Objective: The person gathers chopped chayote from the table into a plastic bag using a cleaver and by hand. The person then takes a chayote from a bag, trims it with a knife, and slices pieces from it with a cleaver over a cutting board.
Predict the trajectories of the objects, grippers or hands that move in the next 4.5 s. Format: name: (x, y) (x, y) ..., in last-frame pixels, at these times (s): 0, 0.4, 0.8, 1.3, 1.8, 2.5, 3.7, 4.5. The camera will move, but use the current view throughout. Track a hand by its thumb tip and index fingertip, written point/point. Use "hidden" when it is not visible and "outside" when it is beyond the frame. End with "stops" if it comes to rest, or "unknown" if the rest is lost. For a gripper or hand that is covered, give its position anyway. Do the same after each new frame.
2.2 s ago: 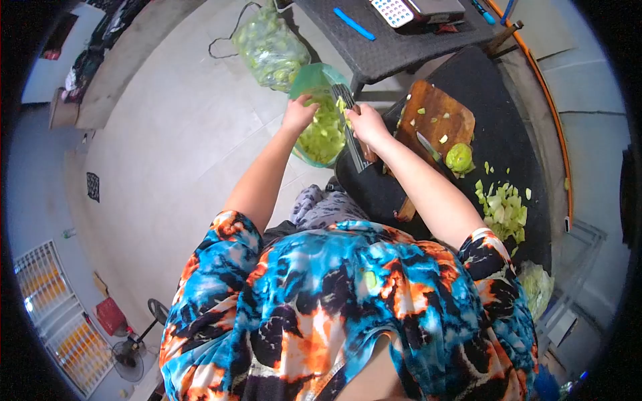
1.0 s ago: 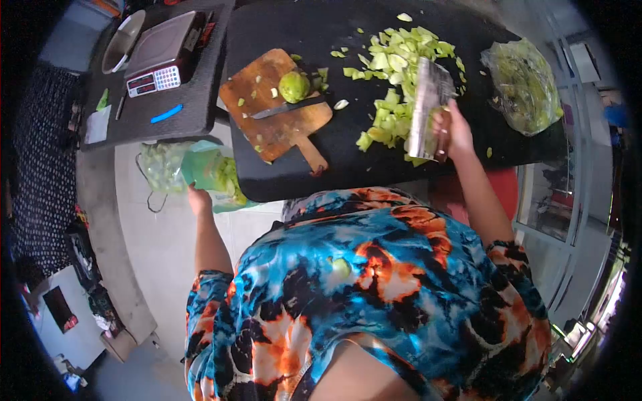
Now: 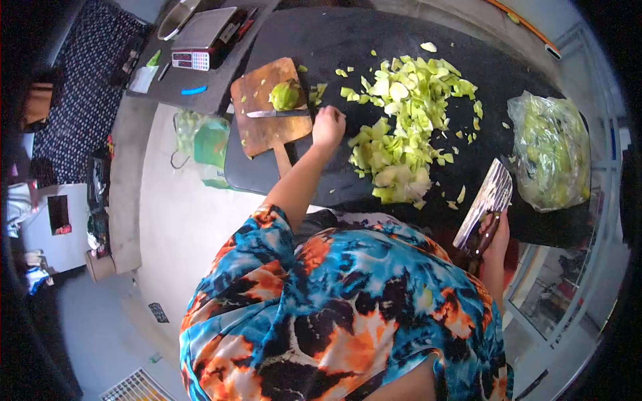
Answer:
cleaver with wooden handle: (485, 206) (480, 210) (468, 194) (479, 198) (484, 158) (505, 202) (508, 213) (487, 158)
left hand: (342, 116)/(337, 114) (337, 95)/(325, 85) (381, 106)/(378, 107) (331, 62)/(317, 59) (390, 120)/(385, 109) (418, 168)/(438, 153) (457, 180)/(461, 175) (398, 142)/(379, 119)
right hand: (506, 210)/(494, 214) (499, 217)/(487, 223) (486, 198)/(475, 204) (499, 204)/(487, 210) (489, 168)/(487, 167) (511, 202)/(513, 198) (518, 224)/(517, 222) (499, 158)/(495, 165)

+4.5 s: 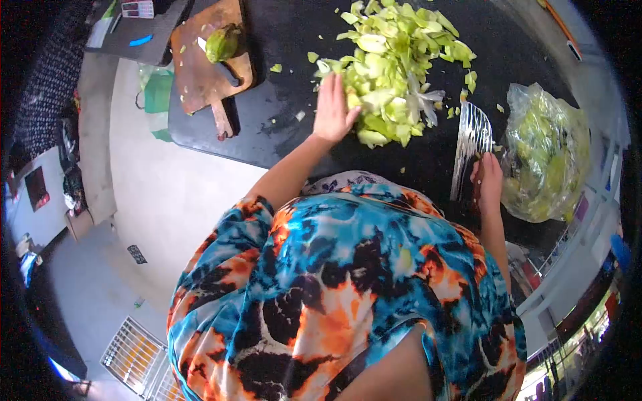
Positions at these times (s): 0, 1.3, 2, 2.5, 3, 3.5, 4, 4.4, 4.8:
cleaver with wooden handle: (471, 148) (456, 53) (480, 55) outside (425, 4) (417, 36) (436, 79) (456, 85) (421, 80)
pile of chopped chayote: (391, 72) (389, 76) (389, 72) (389, 72) (389, 72) (392, 70) (404, 62) (451, 67) (400, 67)
left hand: (359, 106)/(337, 75) outside (432, 39)/(426, 39) (361, 21)/(360, 27) (327, 29)/(327, 32) (356, 73)/(337, 55) (405, 44)/(387, 27) (431, 24)/(416, 3) (372, 13)/outside
right hand: (486, 154)/(479, 160) (468, 50)/(465, 57) (496, 50)/(493, 61) outside outside/(434, 2) (427, 36)/(429, 48) (430, 50)/(423, 58) (461, 41)/(450, 52) (422, 29)/(412, 44)

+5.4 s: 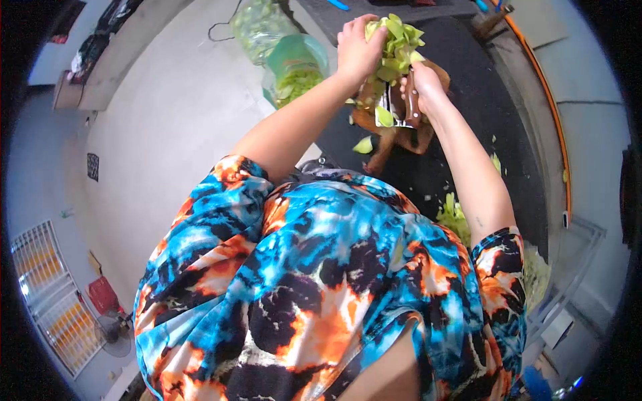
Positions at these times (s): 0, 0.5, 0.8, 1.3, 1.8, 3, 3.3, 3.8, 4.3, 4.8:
cleaver with wooden handle: (394, 98) (377, 68) (422, 87) (515, 188) (516, 205) (539, 199) (534, 205) (534, 206) (530, 221) (492, 274)
pile of chopped chayote: (393, 52) (520, 186) stops
left hand: (385, 31)/(373, 18) (337, 32)/(328, 34) (310, 36)/(310, 39) (422, 117)/(424, 102) (314, 59)/(315, 47) (312, 48)/(309, 44) (428, 23)/(433, 11) (388, 84)/(390, 73) (307, 54)/(304, 52) (379, 44)/(377, 36)
right hand: (411, 59)/(401, 68) (364, 36)/(370, 51) (440, 55)/(433, 62) (533, 197)/(526, 200) (534, 218)/(526, 217) (560, 215)/(550, 214) (557, 217)/(546, 218) (555, 218)/(545, 218) (541, 232)/(536, 230) (505, 280)/(498, 279)

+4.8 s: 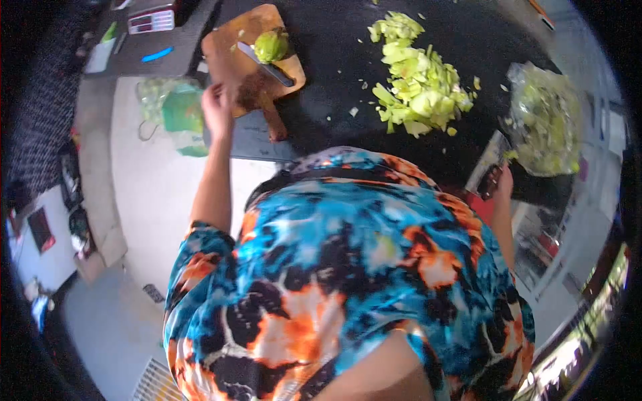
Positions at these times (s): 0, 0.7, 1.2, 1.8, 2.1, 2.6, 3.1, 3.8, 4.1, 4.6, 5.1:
cleaver with wooden handle: (488, 165) (476, 145) (222, 75) (510, 74) (532, 119) (517, 87) (500, 77) (493, 78) (495, 75) (484, 62) (464, 63)
pile of chopped chayote: (419, 82) (419, 82) (419, 82) (419, 82) (419, 82) (475, 63) (501, 66) (502, 63) (499, 60) (482, 47) (439, 39)
round green chayote piece: (271, 46) (171, 92) (175, 125) hidden hidden hidden hidden hidden hidden hidden hidden
left hand: (226, 90)/(221, 86) (187, 88)/(166, 94) (177, 122)/(175, 127) (418, 60)/(413, 57) (436, 55)/(429, 52) (436, 9)/outside (457, 46)/(447, 41) (489, 50)/(476, 43) (491, 45)/(479, 37) (488, 27)/(477, 23) (437, 14)/(423, 7)
right hand: (504, 161)/(498, 165) (492, 143)/(487, 147) (228, 65)/(232, 65) (518, 73)/(515, 70) (541, 119)/(536, 122) (526, 84)/(522, 88) (508, 75)/(503, 78) (496, 62)/(490, 61) (500, 56)/(494, 55) (488, 37)/(482, 39) (465, 28)/(457, 29)

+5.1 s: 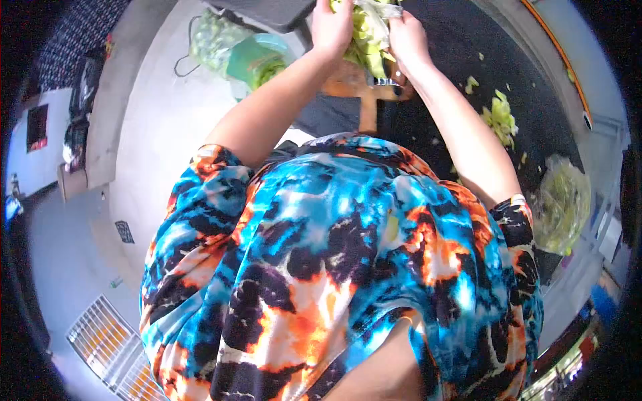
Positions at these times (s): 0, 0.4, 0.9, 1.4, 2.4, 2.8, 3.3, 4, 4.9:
cleaver with wooden handle: (385, 60) (386, 67) (380, 62) (522, 149) (503, 129) (512, 156) (508, 126) (499, 102) (487, 111)
pile of chopped chayote: (369, 35) (359, 42) (537, 159) (537, 159) (469, 100) (457, 99) (457, 99) (459, 99) (461, 106)
left hand: outside (343, 14)/(335, 10) (299, 46)/(298, 48) (325, 74)/(325, 77) (427, 115)/(430, 108) (426, 53)/(416, 46) (432, 28)/(421, 21) (474, 70)/(473, 64) (454, 78)/(453, 76)
right hand: (391, 13)/(384, 18) (382, 25)/(384, 33) (378, 37)/(381, 50) (523, 169)/(526, 156) (513, 139)/(510, 135) (522, 157)/(516, 158) (516, 125)/(512, 128) (508, 89)/(507, 93) (497, 111)/(495, 116)

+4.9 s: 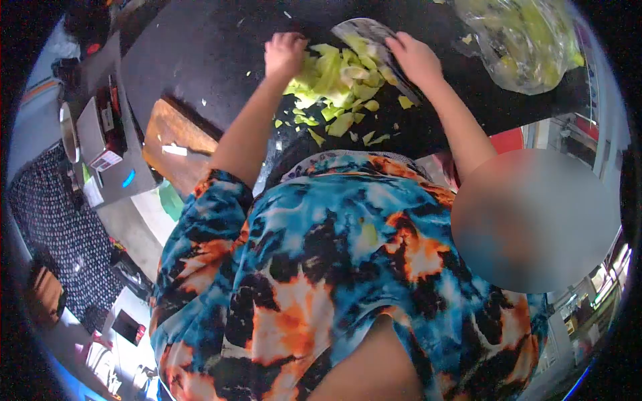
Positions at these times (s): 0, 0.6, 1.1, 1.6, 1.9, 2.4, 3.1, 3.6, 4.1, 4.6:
cleaver with wooden handle: (375, 52) (421, 81) (364, 101) (307, 86) (230, 173) (220, 176) (207, 215) (207, 193) (210, 185) (175, 173)
pile of chopped chayote: (336, 80) (337, 77) (347, 91) (282, 101) (205, 227) (211, 255) (224, 276) stops
left hand: (302, 47)/(303, 42) (302, 56)/(297, 51) (331, 57)/(315, 54) (242, 48)/(239, 42) (146, 176)/(146, 158) (134, 203)/(136, 182) (154, 168)/(159, 153) (186, 177)/(188, 168) (143, 161)/(137, 154) (183, 151)/(178, 148)
right hand: (389, 40)/(397, 43) (434, 74)/(432, 81) (362, 64)/(363, 70) (300, 39)/(296, 41) (184, 146)/(183, 145) (177, 151)/(187, 137) (167, 213)/(173, 171) (187, 189)/(193, 172) (178, 169)/(181, 161) (130, 145)/(133, 147)

